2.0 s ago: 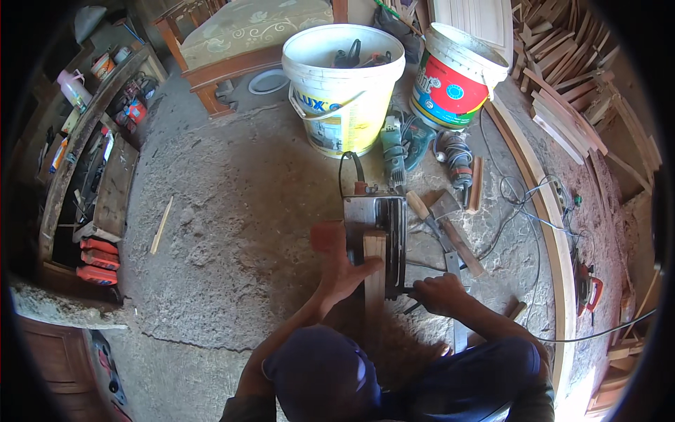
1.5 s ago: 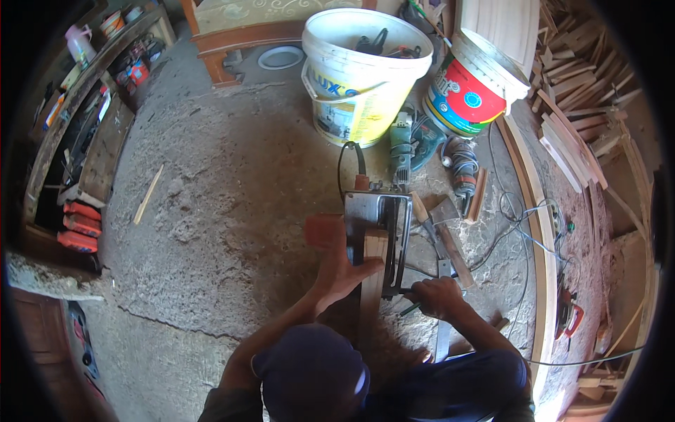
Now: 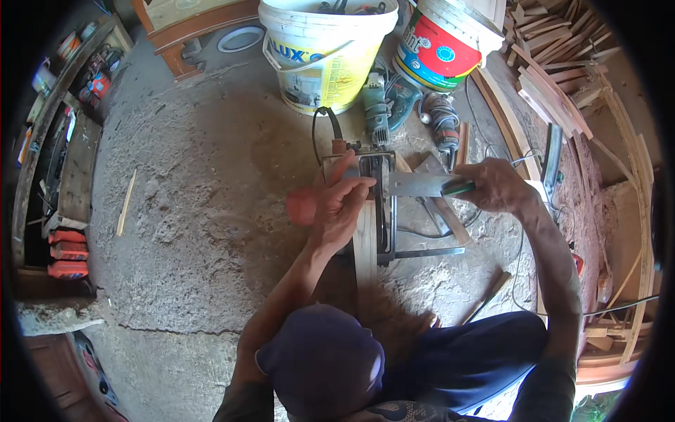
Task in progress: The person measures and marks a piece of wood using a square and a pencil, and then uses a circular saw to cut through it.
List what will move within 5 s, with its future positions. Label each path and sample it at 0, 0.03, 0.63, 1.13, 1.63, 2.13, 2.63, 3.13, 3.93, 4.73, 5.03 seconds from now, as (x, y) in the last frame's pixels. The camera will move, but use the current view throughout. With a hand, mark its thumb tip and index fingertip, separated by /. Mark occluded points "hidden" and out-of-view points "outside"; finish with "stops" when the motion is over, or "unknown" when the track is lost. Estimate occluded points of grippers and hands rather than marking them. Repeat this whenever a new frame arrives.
metal try square: (454, 186) (453, 187) (441, 185) (444, 186) (462, 184) (454, 180) (455, 186) (457, 186) (456, 211) (454, 215) (450, 232)
green pencil: (458, 189) (457, 189) (438, 185) (437, 187) (441, 191) (444, 204) (443, 210) (442, 212) (461, 195) (456, 199) (451, 218)
left hand: (364, 189)/(371, 182) (367, 189)/(373, 184) (364, 195)/(369, 191) (367, 194)/(368, 195) (363, 192)/(369, 192) (366, 193)/(373, 191) (371, 191)/(373, 189) (371, 187)/(371, 186) (358, 200)/(364, 185) (362, 212)/(365, 193) (360, 229)/(348, 192)
right hand: (457, 195)/(462, 185) (457, 194)/(461, 184) (437, 192)/(448, 184) (437, 195)/(449, 186) (448, 194)/(425, 173) (452, 191)/(423, 179) (447, 193)/(423, 186) (447, 195)/(422, 187) (447, 207)/(434, 196) (448, 211)/(441, 205) (444, 228)/(441, 216)

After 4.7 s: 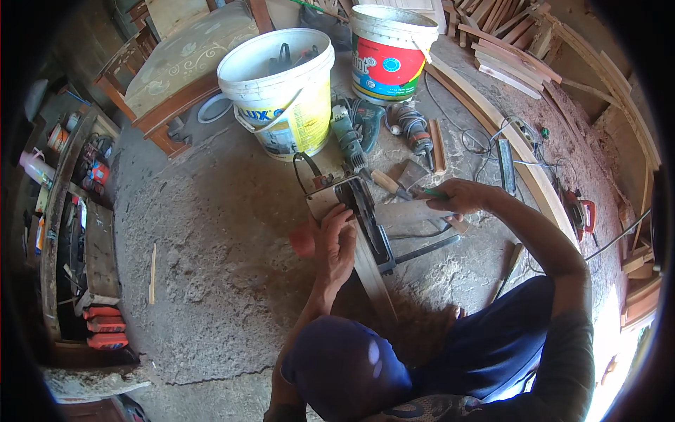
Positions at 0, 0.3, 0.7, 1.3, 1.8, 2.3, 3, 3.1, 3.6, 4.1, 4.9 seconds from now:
metal try square: (438, 208) (440, 225) (440, 219) (444, 217) (442, 215) (438, 210) (421, 184) (417, 180) (417, 182) (420, 189) (423, 189)
green pencil: (435, 193) (437, 211) (436, 210) (438, 208) (436, 205) (433, 203) (415, 174) (409, 170) (410, 173) (415, 183) (416, 185)
left hand: (353, 231)/(350, 215) (356, 247)/(335, 218) (360, 249)/(337, 220) (359, 248)/(336, 219) (353, 242)/(336, 219) (351, 236)/(345, 220) (348, 231)/(352, 218) (347, 230)/(353, 218) (348, 229)/(355, 216) stops
right hand: (430, 206)/(425, 203) (432, 223)/(428, 213) (432, 221)/(429, 211) (431, 217)/(431, 212) (431, 215)/(431, 211) (429, 210)/(428, 205) (411, 184)/(405, 177) (407, 180)/(400, 173) (408, 181)/(400, 174) (413, 190)/(402, 182) (413, 192)/(401, 182)

